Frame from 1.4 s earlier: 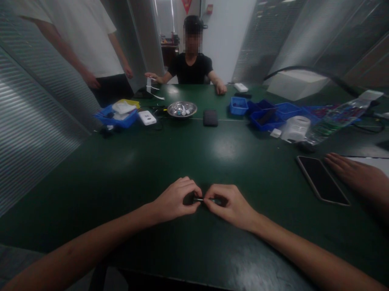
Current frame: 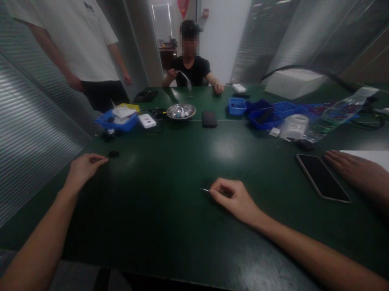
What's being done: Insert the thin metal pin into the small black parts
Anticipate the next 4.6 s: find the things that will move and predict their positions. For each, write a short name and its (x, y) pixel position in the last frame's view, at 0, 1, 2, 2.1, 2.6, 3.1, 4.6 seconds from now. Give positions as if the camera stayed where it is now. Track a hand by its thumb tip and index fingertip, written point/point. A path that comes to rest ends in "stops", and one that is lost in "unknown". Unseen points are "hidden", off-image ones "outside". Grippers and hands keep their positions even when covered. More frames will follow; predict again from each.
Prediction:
small round black part: (114, 154) (114, 153) (114, 154) (113, 154) (164, 172) (193, 191) (197, 194)
left hand: (107, 161)/(103, 161) (116, 153)/(115, 149) (112, 152)/(110, 150) (113, 154)/(110, 150) (162, 177)/(167, 173) (192, 195)/(197, 190) (194, 197)/(201, 193)
right hand: (211, 191)/(212, 196) (211, 192)/(212, 198) (210, 192)/(211, 197) (210, 192)/(211, 197) (209, 192)/(209, 197) (208, 194)/(209, 199) (205, 195)/(204, 199)

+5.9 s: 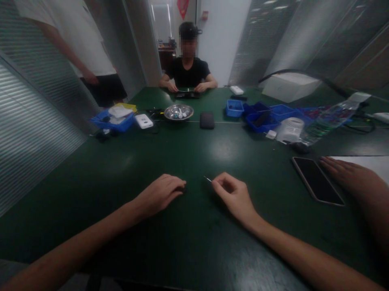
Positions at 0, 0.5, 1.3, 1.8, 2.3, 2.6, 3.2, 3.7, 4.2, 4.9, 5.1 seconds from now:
thin metal pin: (209, 179) (209, 182) (207, 181) (207, 182) (206, 182) (206, 182) (207, 184) (206, 184) (203, 191) (198, 196) (195, 197)
small round black part: (181, 189) (116, 156) (113, 155) (113, 155) (115, 155) (114, 155) (114, 155) (113, 155) (190, 192) (192, 195) (191, 195)
left hand: (179, 194)/(186, 188) (117, 155)/(115, 152) (101, 157)/(98, 156) (107, 155)/(103, 151) (114, 155)/(110, 152) (114, 156)/(110, 153) (114, 157)/(111, 153) (114, 158)/(113, 155) (190, 198)/(191, 193) (193, 202)/(196, 197) (194, 201)/(196, 197)
right hand: (214, 182)/(215, 188) (213, 184)/(214, 190) (212, 184)/(213, 189) (210, 184)/(211, 189) (211, 185)/(212, 190) (212, 185)/(212, 190) (211, 186)/(212, 191) (210, 186)/(211, 191) (207, 194)/(208, 199) (203, 199)/(204, 204) (200, 198)/(202, 204)

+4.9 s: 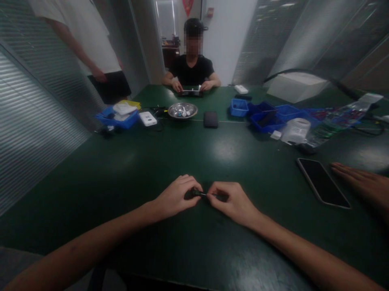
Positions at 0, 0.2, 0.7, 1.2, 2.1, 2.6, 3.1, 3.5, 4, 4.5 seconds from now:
small round black part: (197, 192) (196, 193) (168, 177) (125, 153) (124, 154) (123, 154) (125, 154) (139, 160) (194, 181) (199, 189)
left hand: (199, 199)/(202, 195) (200, 199)/(202, 194) (164, 178)/(171, 175) (123, 158)/(122, 151) (113, 155)/(110, 150) (122, 155)/(120, 150) (125, 155)/(124, 151) (139, 161)/(139, 159) (195, 183)/(197, 181) (198, 196)/(205, 188)

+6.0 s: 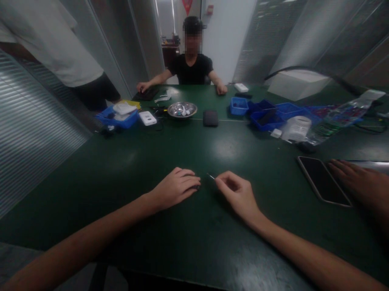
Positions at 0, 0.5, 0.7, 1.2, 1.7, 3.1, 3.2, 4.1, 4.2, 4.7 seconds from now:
thin metal pin: (212, 177) (211, 178) (211, 179) (211, 180) (211, 178) (210, 181) (208, 181) (201, 193) (199, 193) (203, 190)
small round black part: (196, 186) (118, 152) (117, 153) (116, 152) (116, 152) (120, 152) (133, 155) (194, 190) (194, 190) (183, 193)
left hand: (195, 192)/(202, 186) (119, 156)/(120, 150) (116, 154)/(114, 149) (109, 154)/(104, 154) (112, 152)/(109, 148) (122, 153)/(118, 151) (133, 157)/(133, 155) (194, 196)/(201, 188) (195, 197)/(201, 188) (178, 197)/(188, 192)
right hand: (217, 180)/(217, 185) (216, 181)/(216, 186) (215, 182)/(215, 186) (216, 182)/(216, 186) (216, 182)/(215, 187) (214, 184)/(214, 188) (213, 185)/(212, 189) (206, 194)/(206, 199) (205, 195)/(204, 198) (208, 191)/(208, 196)

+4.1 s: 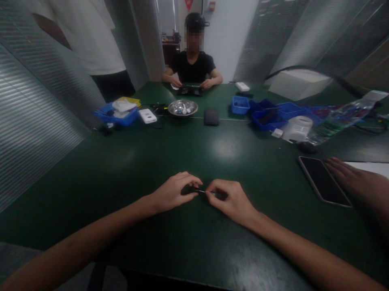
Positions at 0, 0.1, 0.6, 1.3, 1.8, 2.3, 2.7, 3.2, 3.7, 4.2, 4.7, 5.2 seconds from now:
small round black part: (196, 189) (195, 189) (184, 192) (115, 149) (115, 149) (115, 149) (116, 148) (117, 149) (116, 149) (117, 148) (133, 151) (199, 187)
left hand: (196, 195)/(203, 187) (196, 196)/(202, 187) (180, 196)/(190, 191) (112, 154)/(106, 147) (104, 148)/(100, 145) (108, 147)/(105, 144) (117, 148)/(113, 145) (117, 149)/(114, 146) (117, 149)/(115, 146) (117, 148)/(115, 147) (134, 154)/(134, 152) (201, 193)/(205, 190)

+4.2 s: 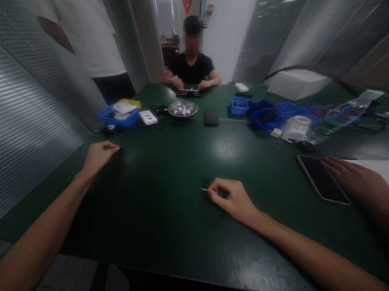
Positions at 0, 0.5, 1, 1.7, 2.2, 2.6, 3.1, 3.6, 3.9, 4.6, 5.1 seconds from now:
thin metal pin: (205, 189) (205, 189) (208, 187) (206, 188) (208, 184) (214, 177) (212, 177) stops
small round black part: (119, 150) (135, 152) (200, 186) (198, 186) (200, 185) (203, 186) (130, 149) (119, 153) stops
left hand: (120, 149)/(118, 148) (136, 155)/(136, 153) (203, 192)/(206, 189) (201, 192)/(203, 188) (201, 193)/(209, 179) (202, 192)/(209, 188) (131, 154)/(132, 148) (114, 151)/(112, 145) (112, 152)/(108, 150) (111, 150)/(108, 146) (117, 152)/(114, 148)
right hand: (211, 192)/(211, 196) (212, 191)/(211, 195) (214, 189)/(214, 194) (211, 191)/(211, 195) (212, 187)/(212, 192) (218, 179)/(218, 184) stops

